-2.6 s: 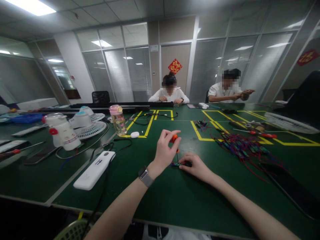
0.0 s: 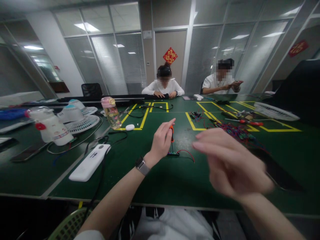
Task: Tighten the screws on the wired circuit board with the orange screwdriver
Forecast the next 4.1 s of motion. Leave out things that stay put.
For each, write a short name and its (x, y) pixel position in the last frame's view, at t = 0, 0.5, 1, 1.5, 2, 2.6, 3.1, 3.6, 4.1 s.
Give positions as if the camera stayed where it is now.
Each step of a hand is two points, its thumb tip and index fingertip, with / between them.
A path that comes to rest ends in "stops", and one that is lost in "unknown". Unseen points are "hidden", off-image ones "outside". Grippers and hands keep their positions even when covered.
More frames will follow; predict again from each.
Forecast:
right hand: (202, 156)/(187, 151) (172, 156)/(170, 154) (173, 155)/(170, 154) (173, 155)/(171, 154) stops

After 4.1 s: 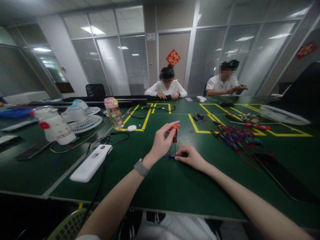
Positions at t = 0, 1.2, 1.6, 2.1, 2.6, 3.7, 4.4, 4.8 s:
left hand: (175, 129)/(180, 122) (176, 130)/(181, 124) (173, 129)/(178, 119) (174, 130)/(179, 119) (180, 133)/(182, 127) (181, 133)/(180, 128) (175, 130)/(181, 124) (181, 133)/(183, 130)

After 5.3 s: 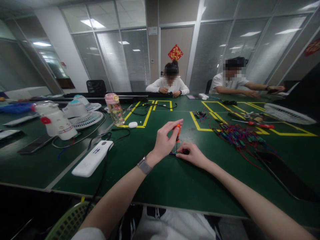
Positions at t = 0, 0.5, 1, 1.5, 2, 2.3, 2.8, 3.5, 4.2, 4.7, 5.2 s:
left hand: (179, 128)/(185, 121) (177, 128)/(184, 120) (174, 127)/(182, 118) (174, 127)/(180, 117) (179, 128)/(180, 117) (174, 126)/(179, 116) (177, 126)/(181, 120) stops

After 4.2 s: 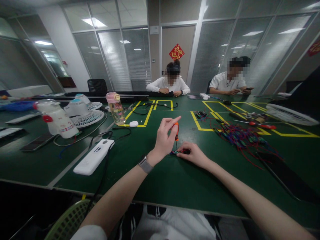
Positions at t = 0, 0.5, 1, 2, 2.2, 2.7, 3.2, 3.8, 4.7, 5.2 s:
left hand: (177, 125)/(181, 118) (177, 126)/(183, 118) (177, 126)/(183, 118) (183, 130)/(185, 124) (178, 127)/(183, 118) (177, 126)/(183, 119) (183, 129)/(183, 129) (178, 129)/(184, 119) stops

